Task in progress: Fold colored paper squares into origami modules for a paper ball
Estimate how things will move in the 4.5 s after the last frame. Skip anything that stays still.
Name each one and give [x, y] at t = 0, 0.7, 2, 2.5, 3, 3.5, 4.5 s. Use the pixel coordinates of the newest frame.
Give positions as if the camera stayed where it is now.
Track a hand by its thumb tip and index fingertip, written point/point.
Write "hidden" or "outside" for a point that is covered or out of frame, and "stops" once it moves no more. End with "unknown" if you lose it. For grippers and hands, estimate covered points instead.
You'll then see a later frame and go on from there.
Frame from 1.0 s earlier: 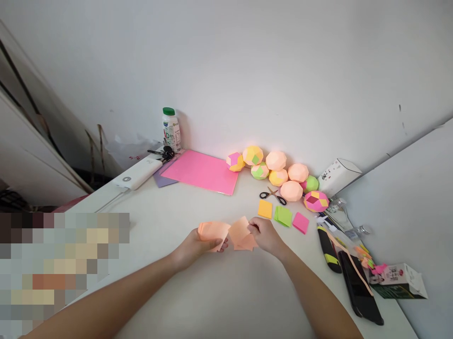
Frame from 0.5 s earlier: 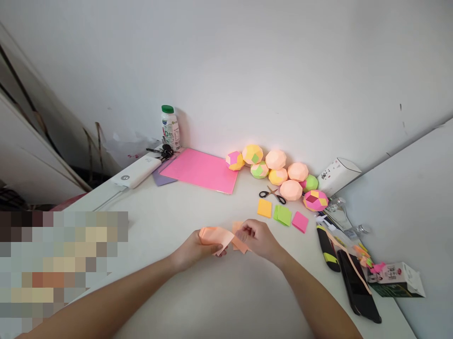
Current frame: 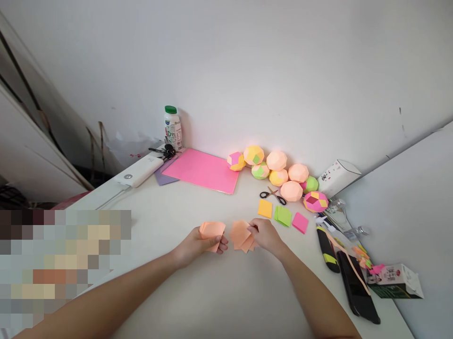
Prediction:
stack of peach paper squares: [212, 232] [217, 241] [214, 232] stops
left hand: [223, 236]/[225, 240] [229, 248]/[227, 255] [223, 235]/[226, 235] [224, 237]/[225, 240] [225, 239]/[225, 241] [224, 236]/[226, 243] [223, 232]/[226, 244]
right hand: [251, 227]/[253, 234] [226, 239]/[232, 246] [251, 217]/[255, 226] [237, 229]/[243, 238] [248, 224]/[248, 226] [247, 224]/[252, 232] [242, 228]/[243, 237]

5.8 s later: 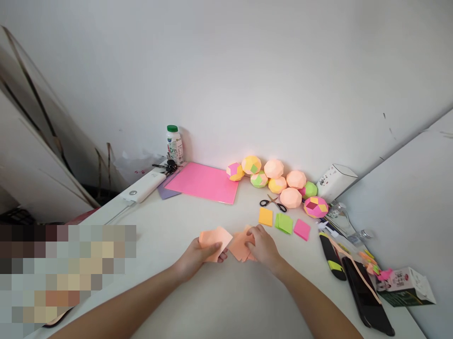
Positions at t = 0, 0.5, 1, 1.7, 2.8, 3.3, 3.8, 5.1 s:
stack of peach paper squares: [215, 239] [215, 245] [216, 249] [214, 245] [207, 239] [208, 237] [213, 244] [216, 249]
left hand: [222, 242]/[225, 246] [224, 246]/[228, 256] [227, 254]/[225, 262] [225, 250]/[226, 250] [217, 233]/[222, 243] [220, 238]/[225, 240] [226, 245]/[219, 258] [227, 253]/[221, 266]
right hand: [250, 241]/[248, 239] [244, 237]/[247, 246] [235, 245]/[239, 245] [245, 237]/[245, 237] [242, 237]/[246, 245] [248, 234]/[242, 231] [236, 244]/[232, 243] [229, 250]/[233, 252]

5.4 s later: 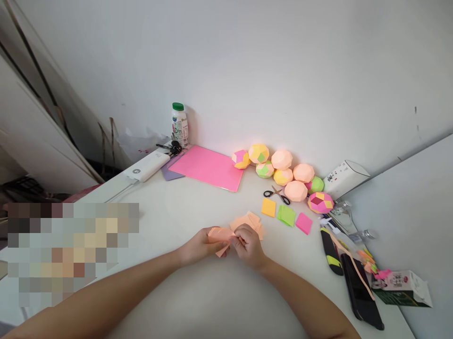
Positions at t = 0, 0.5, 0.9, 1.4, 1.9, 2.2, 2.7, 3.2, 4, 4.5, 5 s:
stack of peach paper squares: [220, 236] [222, 233] [217, 226] [215, 225] [219, 234] [215, 228] [219, 234] [221, 237] [221, 233] [217, 230] [215, 224]
left hand: [232, 241]/[228, 251] [227, 231]/[229, 239] [224, 224]/[223, 240] [223, 225]/[224, 231] [228, 235]/[225, 243] [225, 227]/[226, 237] [230, 241]/[223, 253] [230, 241]/[229, 248] [228, 236]/[231, 242] [225, 228]/[228, 240] [222, 223]/[224, 231]
right hand: [233, 235]/[237, 243] [239, 231]/[235, 235] [249, 222]/[244, 222] [249, 221]/[245, 217] [236, 234]/[237, 241] [247, 221]/[248, 227] [232, 238]/[236, 239] [235, 235]/[238, 244] [239, 232]/[244, 242] [246, 225]/[248, 238] [249, 222]/[255, 232]

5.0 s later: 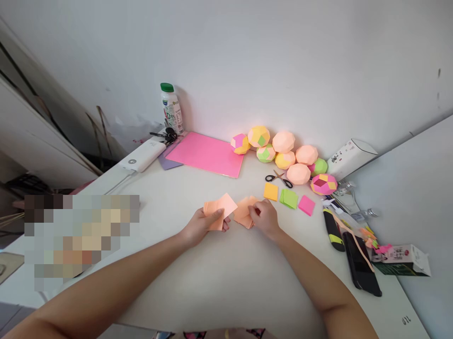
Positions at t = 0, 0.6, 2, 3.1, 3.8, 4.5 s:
stack of peach paper squares: [217, 210] [224, 220] [224, 220] [224, 221] [223, 227] [225, 225]
left hand: [225, 209]/[227, 217] [232, 221]/[229, 235] [232, 220]/[231, 231] [232, 221]/[230, 233] [236, 232]/[232, 241] [233, 228]/[232, 233]
right hand: [252, 207]/[258, 216] [242, 219]/[247, 226] [245, 216]/[243, 223] [245, 216]/[247, 224] [234, 226]/[239, 230] [239, 221]/[242, 228]

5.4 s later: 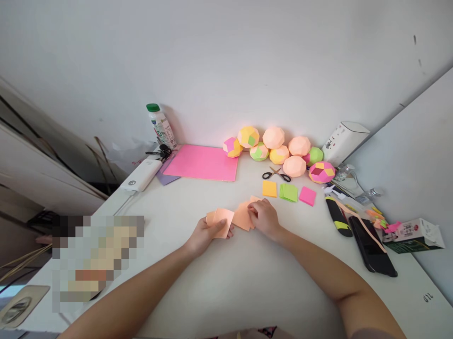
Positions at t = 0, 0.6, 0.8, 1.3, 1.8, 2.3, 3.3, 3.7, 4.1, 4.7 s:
stack of peach paper squares: [220, 221] [227, 227] [226, 227] [220, 220] [226, 227] [219, 225] [228, 234] [228, 233] [227, 220] [231, 233]
left hand: [227, 220]/[230, 225] [235, 230]/[236, 236] [234, 228]/[232, 238] [227, 219]/[230, 225] [233, 228]/[235, 236] [227, 220]/[231, 222] [234, 232]/[235, 239] [234, 232]/[234, 235] [227, 220]/[230, 229] [233, 228]/[234, 241]
right hand: [250, 208]/[248, 209] [238, 223]/[244, 230] [240, 221]/[240, 228] [250, 210]/[246, 208] [240, 222]/[245, 229] [252, 208]/[251, 209] [235, 228]/[243, 228] [237, 226]/[242, 231] [247, 210]/[250, 217] [239, 225]/[237, 225]

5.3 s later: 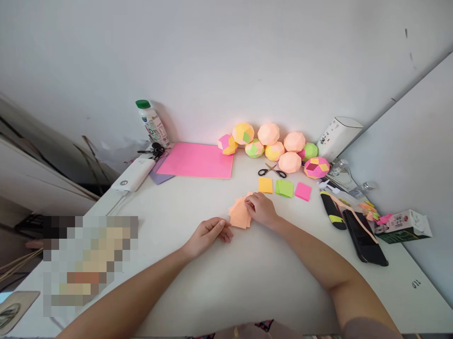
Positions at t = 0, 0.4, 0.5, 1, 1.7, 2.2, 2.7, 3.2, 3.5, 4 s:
loose pile of peach paper squares: [241, 214] [240, 214] [238, 217] [237, 222] [233, 220] stops
few green paper squares: [285, 187] [285, 187] [285, 187] [285, 187] [285, 187] [285, 188] [288, 187] [294, 183] [264, 214] [240, 240]
left hand: [225, 221]/[231, 227] [223, 224]/[230, 221] [225, 228]/[234, 222] [230, 238]/[236, 227] [231, 237]/[238, 232] [232, 237]/[239, 229] [231, 238]/[241, 225] [229, 234]/[238, 224] [226, 232]/[234, 225] [237, 239]/[238, 251]
right hand: [248, 203]/[246, 205] [249, 201]/[244, 199] [245, 206]/[239, 202] [246, 202]/[239, 203] [281, 193]/[280, 182] [289, 197]/[282, 195] [297, 191]/[294, 185] [300, 186]/[303, 183] [274, 206]/[275, 205] [253, 222]/[251, 228]

